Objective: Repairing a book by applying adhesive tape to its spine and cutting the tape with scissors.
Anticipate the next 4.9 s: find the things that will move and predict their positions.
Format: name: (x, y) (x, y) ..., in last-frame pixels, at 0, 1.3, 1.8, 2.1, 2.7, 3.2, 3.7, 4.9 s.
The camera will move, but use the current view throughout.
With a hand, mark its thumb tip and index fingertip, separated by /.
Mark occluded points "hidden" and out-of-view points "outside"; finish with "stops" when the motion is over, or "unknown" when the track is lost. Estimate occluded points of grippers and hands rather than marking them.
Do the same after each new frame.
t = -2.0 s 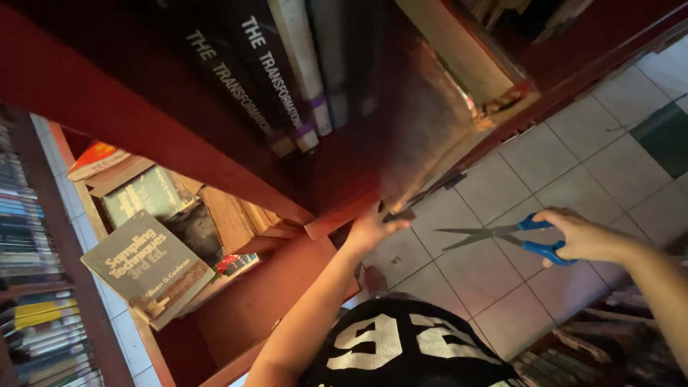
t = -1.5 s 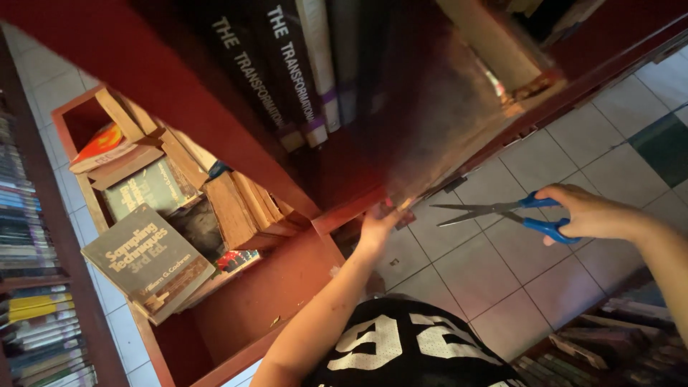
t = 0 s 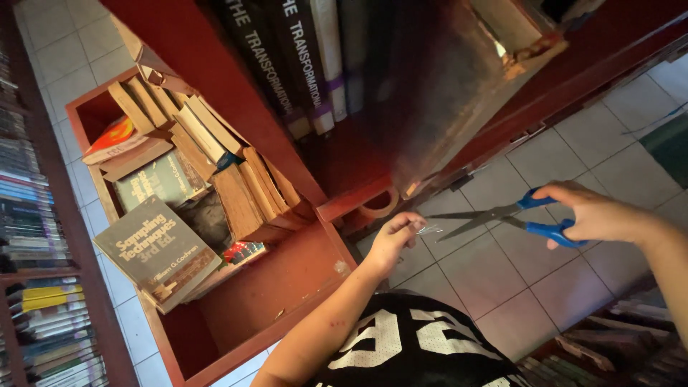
blue-handled scissors: (502, 215) (504, 228) (513, 222) (507, 233) (493, 232) (492, 232) (485, 234) (549, 233)
strip of clear tape: (424, 227) (424, 230) (432, 231) (426, 230) (415, 228) (421, 227) (421, 232) (371, 248)
left hand: (419, 225)/(423, 225) (414, 229)/(419, 240) (427, 252)/(423, 247) (420, 247)/(413, 247) (420, 247)/(410, 249) (424, 245)/(415, 237) (417, 238)/(413, 241) (369, 256)/(368, 256)
right hand: (548, 251)/(532, 200) (555, 267)/(538, 214) (559, 259)/(549, 213) (558, 269)/(540, 227) (540, 267)/(526, 239) (537, 268)/(524, 241) (525, 267)/(527, 253) (574, 276)/(540, 225)

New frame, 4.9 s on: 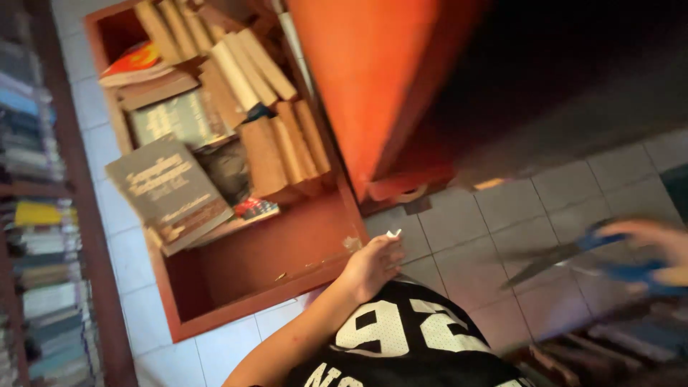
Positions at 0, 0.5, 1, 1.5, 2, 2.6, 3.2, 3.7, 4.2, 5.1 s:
strip of clear tape: (394, 233) (296, 240) (215, 246) (158, 264) hidden hidden (179, 216) (170, 216) (180, 217) (180, 220)
grey Sampling Techniques book: (168, 193) (168, 193) (168, 193) (168, 193) (166, 195) (175, 202) (191, 215) (186, 217) (193, 216) (195, 217)
left hand: (391, 241)/(390, 241) (298, 254)/(303, 246) (216, 280)/(218, 248) (150, 304)/(154, 271) (151, 227)/(129, 217) (174, 236)/(155, 221) (163, 216)/(170, 221) (145, 217)/(149, 227) (157, 218)/(161, 227) (158, 223)/(161, 232)

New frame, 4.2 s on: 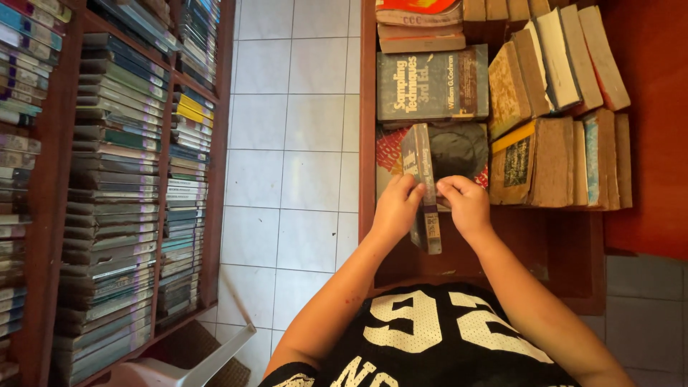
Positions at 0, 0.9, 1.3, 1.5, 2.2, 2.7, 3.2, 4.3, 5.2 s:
grey Sampling Techniques book: (424, 187) (420, 187) (421, 188) (422, 189) (423, 188) (426, 185) (430, 185) (422, 186) (485, 192)
left hand: (423, 185)/(415, 193) (413, 188)/(409, 197) (414, 188)/(412, 198) (413, 187)/(411, 199) (414, 185)/(412, 198) (418, 184)/(418, 198) (420, 184)/(419, 200) (411, 180)/(413, 196) (395, 254)/(399, 232)
right hand: (437, 184)/(436, 187) (432, 185)/(430, 187) (433, 185)/(434, 194) (433, 184)/(435, 195) (433, 181)/(429, 185) (421, 180)/(427, 179) (428, 175)/(442, 169) (431, 180)/(427, 185) (525, 219)/(513, 209)

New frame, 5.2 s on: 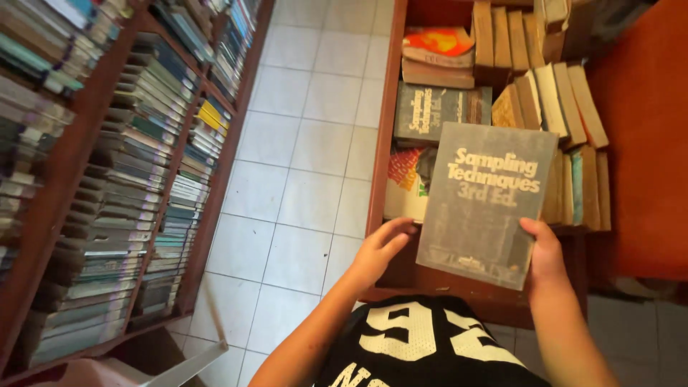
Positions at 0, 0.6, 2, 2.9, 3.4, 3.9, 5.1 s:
grey Sampling Techniques book: (486, 204) (512, 256) outside outside outside outside outside
left hand: (408, 237)/(413, 219) (469, 328)/(445, 267) outside unknown
right hand: (523, 222)/(512, 215) (542, 249)/(521, 243) outside/(59, 320) outside outside outside outside

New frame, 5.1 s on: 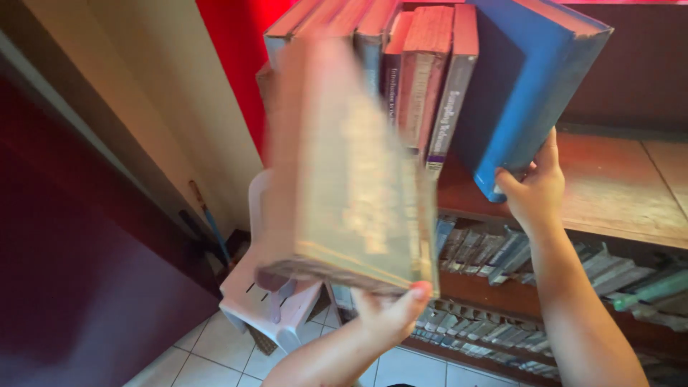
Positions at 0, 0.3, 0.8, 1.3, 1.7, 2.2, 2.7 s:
grey Sampling Techniques book: (346, 172) (487, 116) (480, 105) (470, 95) (467, 105) (467, 105) hidden
thick blue hardcover book: (532, 97) (553, 108) (538, 104) (502, 96) (506, 101) (508, 103) hidden
left hand: (420, 285)/(375, 252) (465, 219)/(451, 194) (462, 186)/(433, 149) (452, 173)/(413, 147) (444, 176)/(421, 163) unknown
right hand: (503, 173)/(545, 122) (512, 189)/(569, 140) (490, 187)/(542, 140) (448, 173)/(507, 122) (457, 171)/(516, 127) unknown

